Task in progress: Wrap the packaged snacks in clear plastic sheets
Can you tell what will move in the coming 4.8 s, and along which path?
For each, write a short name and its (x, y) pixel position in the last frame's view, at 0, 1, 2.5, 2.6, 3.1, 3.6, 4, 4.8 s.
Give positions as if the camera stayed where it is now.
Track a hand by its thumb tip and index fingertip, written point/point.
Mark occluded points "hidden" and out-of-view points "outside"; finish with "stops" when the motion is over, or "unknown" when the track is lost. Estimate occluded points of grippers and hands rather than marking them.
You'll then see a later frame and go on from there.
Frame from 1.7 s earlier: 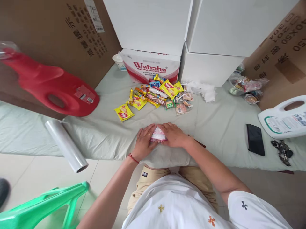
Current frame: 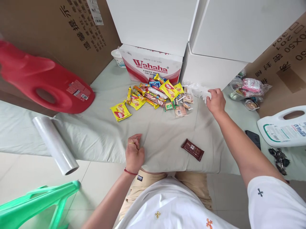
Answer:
clear plastic sheet: (205, 94) (183, 139) (183, 143) (183, 145) (181, 144) (182, 142) (180, 141) (175, 136)
left hand: (141, 149)/(137, 147) (178, 156)/(180, 151) (182, 153)/(178, 152) (177, 148)/(176, 150) (179, 149)/(178, 152) (172, 146)/(171, 150) (170, 137)/(169, 146) (158, 144)/(154, 146)
right hand: (206, 97)/(207, 92) (182, 142)/(183, 143) (179, 149)/(179, 148) (180, 148)/(179, 149) (186, 148)/(182, 146) (189, 146)/(188, 149) (190, 150)/(188, 152) (198, 141)/(200, 141)

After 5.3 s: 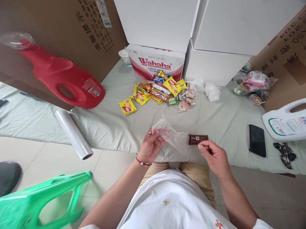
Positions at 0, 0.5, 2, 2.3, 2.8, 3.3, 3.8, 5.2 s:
clear plastic sheet: (171, 135) (183, 141) (184, 143) (179, 144) (176, 142) (162, 130) (167, 131) (171, 137)
left hand: (160, 131)/(157, 133) (170, 139)/(167, 138) (176, 136)/(176, 137) (180, 138)/(179, 139) (167, 131)/(164, 133) (145, 122)/(140, 125) (165, 138)/(161, 144) (161, 152)/(165, 132)
right hand: (198, 147)/(197, 148) (188, 137)/(188, 141) (193, 130)/(191, 133) (181, 136)/(181, 136) (195, 128)/(195, 132) (184, 119)/(185, 121) (187, 118)/(188, 120) (201, 134)/(194, 136)

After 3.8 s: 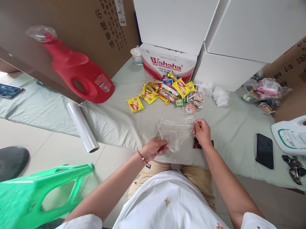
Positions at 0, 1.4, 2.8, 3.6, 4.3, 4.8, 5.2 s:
clear plastic sheet: (176, 132) (178, 138) (172, 140) stops
blue and white cracker packet: hidden hidden (199, 103) (177, 135) (170, 138) stops
green-edged cracker packet: (180, 102) (180, 102) (180, 102) hidden hidden hidden (188, 96)
dark brown snack bar: (200, 144) (203, 143) (206, 144) stops
left hand: (171, 139)/(166, 145) (165, 153)/(170, 133) (167, 132)/(168, 123) (165, 131)/(167, 123) (158, 131)/(164, 120) stops
right hand: (194, 121)/(195, 123) (208, 138)/(200, 139) (195, 103)/(199, 102) (177, 141)/(175, 131) (171, 144)/(167, 132) (194, 99)/(194, 99) (184, 100)/(188, 101)

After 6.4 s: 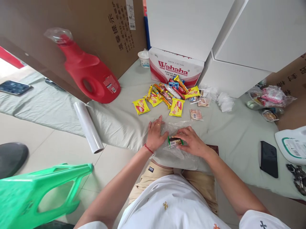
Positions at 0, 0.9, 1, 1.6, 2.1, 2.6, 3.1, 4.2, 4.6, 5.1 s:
clear plastic sheet: (178, 149) (178, 151) (177, 150) (170, 148) (179, 153) (178, 149) (171, 149) (177, 156) (180, 154) (179, 153)
left hand: (167, 131)/(163, 116) (168, 144)/(164, 130) (164, 142)/(165, 139) (146, 142)/(152, 144) (174, 141)/(180, 142) (167, 147)/(162, 129) (155, 141)/(155, 136) (178, 147)/(179, 133) (178, 151)/(175, 147) (171, 146)/(174, 147)
right hand: (178, 147)/(173, 137) (188, 141)/(184, 142) (186, 142)/(182, 143) (183, 145)/(180, 146) (183, 146)/(180, 147) (183, 145)/(181, 147) (183, 145)/(181, 147) (183, 144)/(181, 146) (185, 146)/(181, 147) (182, 147)/(178, 145)

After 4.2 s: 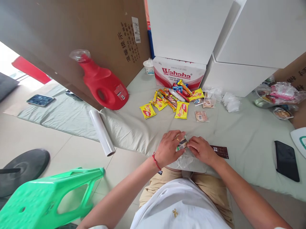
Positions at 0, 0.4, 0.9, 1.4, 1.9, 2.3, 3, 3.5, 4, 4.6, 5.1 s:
clear plastic sheet: (184, 156) (186, 154) (185, 154) (186, 156) (187, 149) (182, 151) (174, 144) (193, 145) (193, 146) (195, 146) (190, 145)
left hand: (185, 148)/(185, 134) (185, 153)/(182, 148) (178, 148)/(181, 149) (180, 149)/(186, 150) (177, 149)/(183, 150) (171, 149)/(182, 152) (163, 138)/(163, 139) (181, 143)/(186, 138) stops
right hand: (190, 145)/(187, 148) (192, 147)/(188, 148) (189, 149)/(185, 147) (185, 149)/(179, 137) (188, 165)/(184, 160) (185, 144)/(181, 144) (182, 142)/(183, 143) (197, 132)/(198, 132) (209, 138)/(207, 138) (210, 138)/(210, 139) (196, 142)/(197, 141)

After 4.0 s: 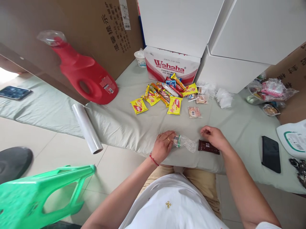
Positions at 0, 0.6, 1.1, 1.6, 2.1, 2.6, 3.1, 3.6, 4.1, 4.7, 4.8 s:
clear plastic sheet: (185, 142) (186, 142) (181, 141) (177, 141) (164, 140) (162, 142) (167, 138) (170, 137) (167, 136) (171, 139) (171, 138)
green-edged cracker packet: (177, 141) (177, 141) (177, 140) (176, 141) (168, 138) (166, 139) (168, 138) (170, 137) (167, 136) (170, 139) (170, 138)
left hand: (172, 140)/(177, 134) (172, 140)/(177, 134) (172, 140)/(177, 134) (174, 139)/(177, 135) (151, 133)/(152, 129) (159, 142)/(154, 146) (168, 135)/(164, 142) (168, 137)/(169, 132) (167, 139)/(167, 130) (171, 142)/(175, 133) (170, 143)/(175, 133)
right hand: (200, 134)/(199, 134) (202, 134)/(201, 135) (188, 138)/(188, 137) (180, 136)/(182, 139) (169, 146)/(166, 136) (168, 144)/(164, 139) (170, 143)/(164, 140) (173, 144)/(172, 130) (172, 142)/(165, 136) (173, 143)/(171, 135) (173, 143)/(171, 135)

